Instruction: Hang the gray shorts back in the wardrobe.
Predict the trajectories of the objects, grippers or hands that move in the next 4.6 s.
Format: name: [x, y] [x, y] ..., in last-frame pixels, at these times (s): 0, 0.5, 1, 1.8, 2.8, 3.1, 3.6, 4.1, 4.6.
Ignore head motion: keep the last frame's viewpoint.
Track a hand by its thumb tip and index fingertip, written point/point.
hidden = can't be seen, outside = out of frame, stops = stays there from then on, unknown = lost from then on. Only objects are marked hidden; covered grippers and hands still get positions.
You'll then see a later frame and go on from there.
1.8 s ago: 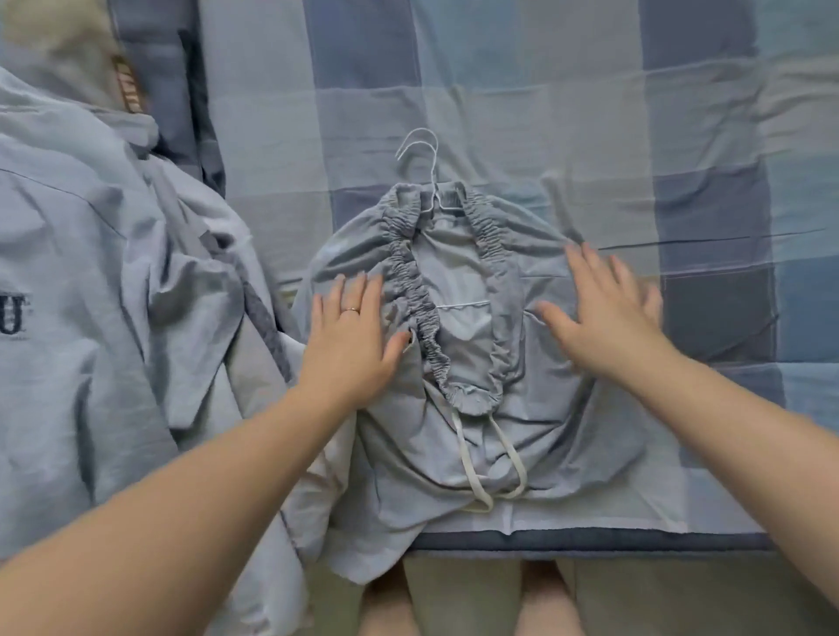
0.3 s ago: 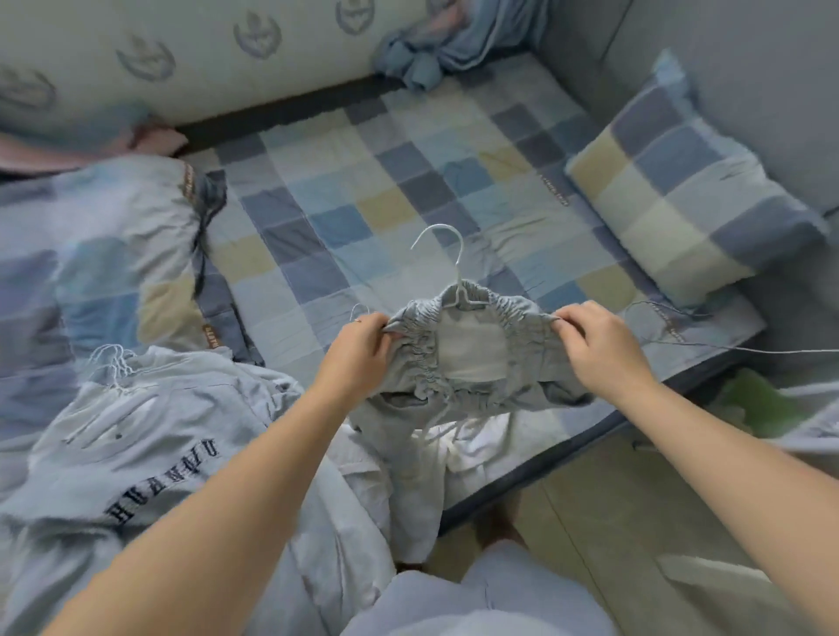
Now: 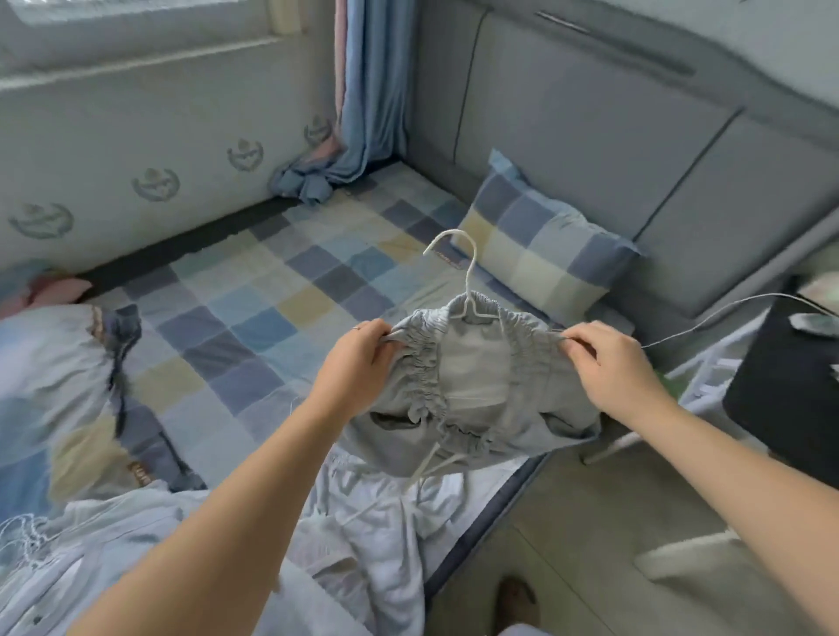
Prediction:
gray shorts on hanger: [472, 400] [792, 458] outside hidden hidden hidden hidden hidden hidden
left hand: [393, 340]/[391, 345] [772, 309]/[744, 305] unknown
right hand: [564, 341]/[557, 345] outside unknown

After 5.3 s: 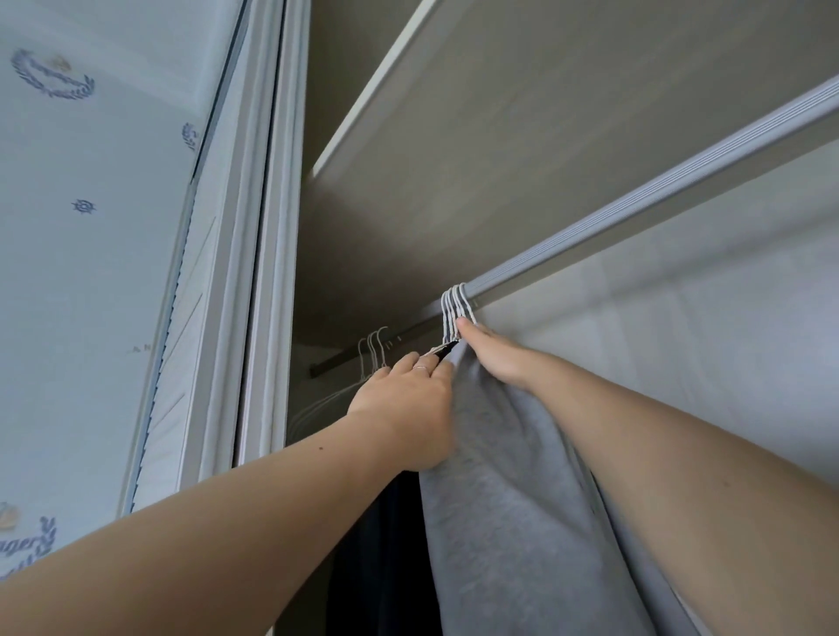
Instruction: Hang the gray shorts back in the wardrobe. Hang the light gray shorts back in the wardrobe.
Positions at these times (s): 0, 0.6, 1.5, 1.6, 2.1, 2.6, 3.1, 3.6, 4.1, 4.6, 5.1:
gray shorts on hanger: [531, 505] [486, 451] stops
left hand: [445, 408]/[449, 352] [117, 633]/[137, 458] unknown
right hand: [454, 312]/[460, 323] [309, 447]/[363, 377] unknown

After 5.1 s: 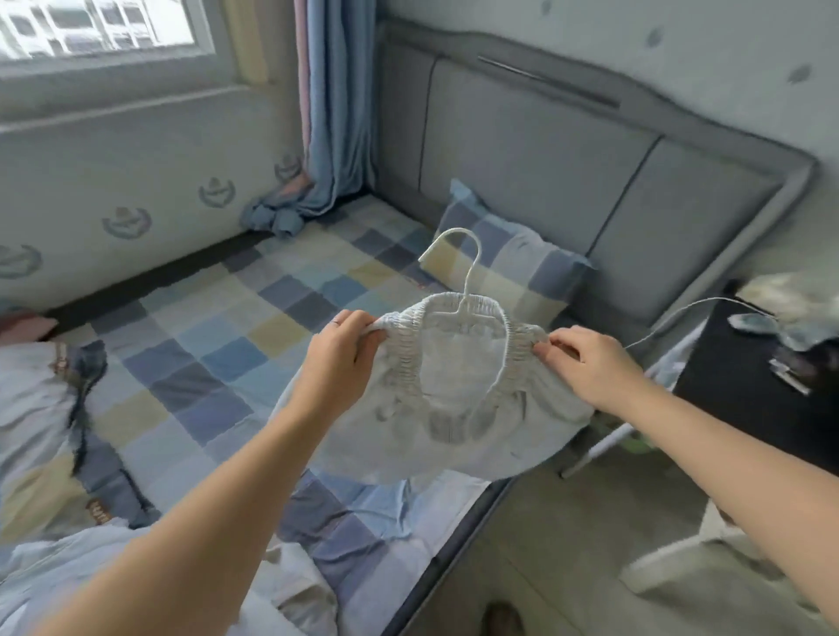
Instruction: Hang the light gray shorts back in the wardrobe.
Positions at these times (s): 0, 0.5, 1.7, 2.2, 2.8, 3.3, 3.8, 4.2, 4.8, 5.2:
light gray shorts on hanger: [446, 407] [759, 464] hidden hidden hidden hidden hidden hidden hidden hidden
left hand: [377, 329]/[373, 335] [758, 275]/[739, 283] unknown
right hand: [534, 341]/[538, 359] outside unknown

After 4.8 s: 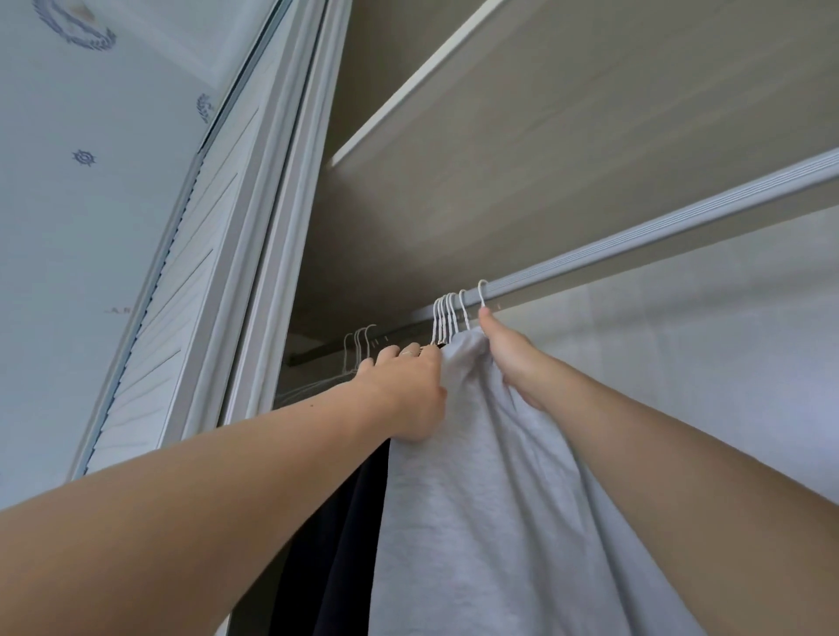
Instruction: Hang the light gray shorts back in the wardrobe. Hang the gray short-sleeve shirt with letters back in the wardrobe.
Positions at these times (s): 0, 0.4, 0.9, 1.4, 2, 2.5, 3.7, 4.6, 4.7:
light gray shorts on hanger: [498, 505] [475, 501] [501, 566] stops
left hand: [441, 385]/[427, 372] [431, 398]/[422, 352] [418, 417]/[411, 350] unknown
right hand: [479, 308]/[481, 329] [456, 312]/[451, 337] [448, 336]/[456, 336] outside/[47, 533] unknown

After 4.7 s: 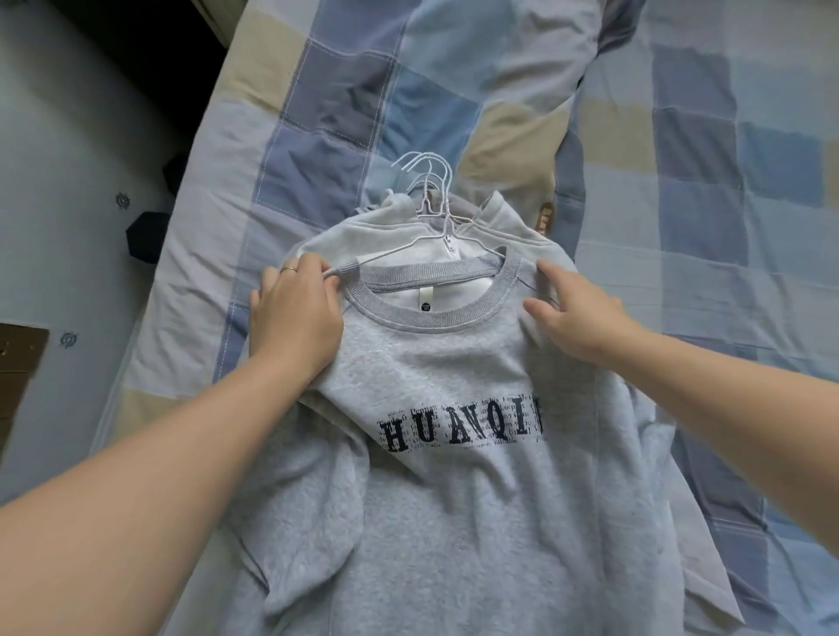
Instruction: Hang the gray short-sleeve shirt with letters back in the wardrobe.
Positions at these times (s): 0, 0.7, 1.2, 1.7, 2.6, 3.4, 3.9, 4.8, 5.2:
gray lettered short-sleeve shirt on hanger: [452, 472] outside hidden hidden hidden hidden hidden hidden hidden
left hand: [326, 274]/[321, 274] [500, 339]/[486, 333] unknown
right hand: [523, 296]/[535, 259] outside unknown

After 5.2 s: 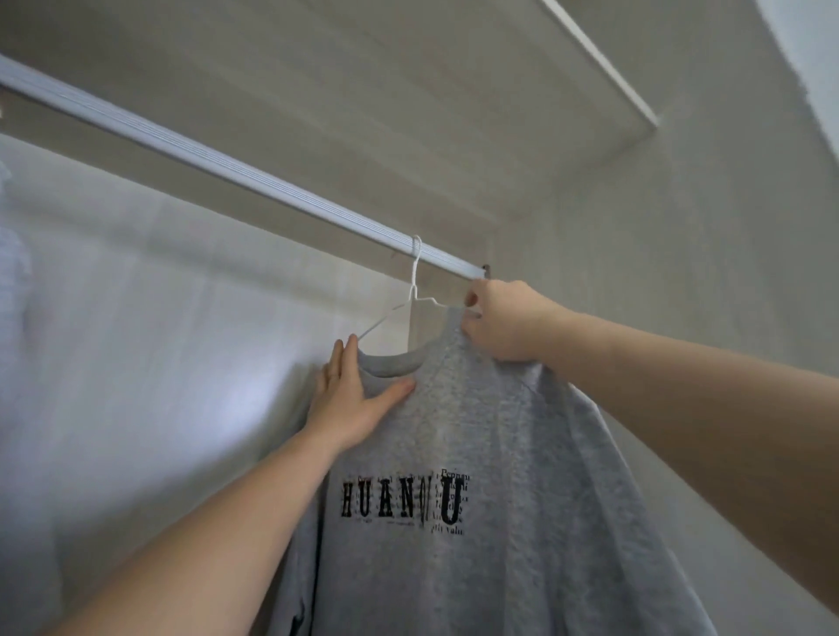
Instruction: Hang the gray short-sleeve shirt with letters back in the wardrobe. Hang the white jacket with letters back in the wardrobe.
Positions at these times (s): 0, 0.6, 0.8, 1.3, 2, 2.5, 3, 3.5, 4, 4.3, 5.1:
gray lettered short-sleeve shirt on hanger: [452, 498] [508, 491] [528, 495] [536, 516] outside hidden hidden hidden hidden hidden hidden
left hand: [413, 381]/[353, 332] [467, 363]/[429, 333] [502, 369]/[454, 344] [501, 374]/[456, 346] outside unknown
right hand: [469, 315]/[474, 305] [493, 388]/[502, 305] [513, 398]/[522, 312] [524, 402]/[526, 320] outside unknown

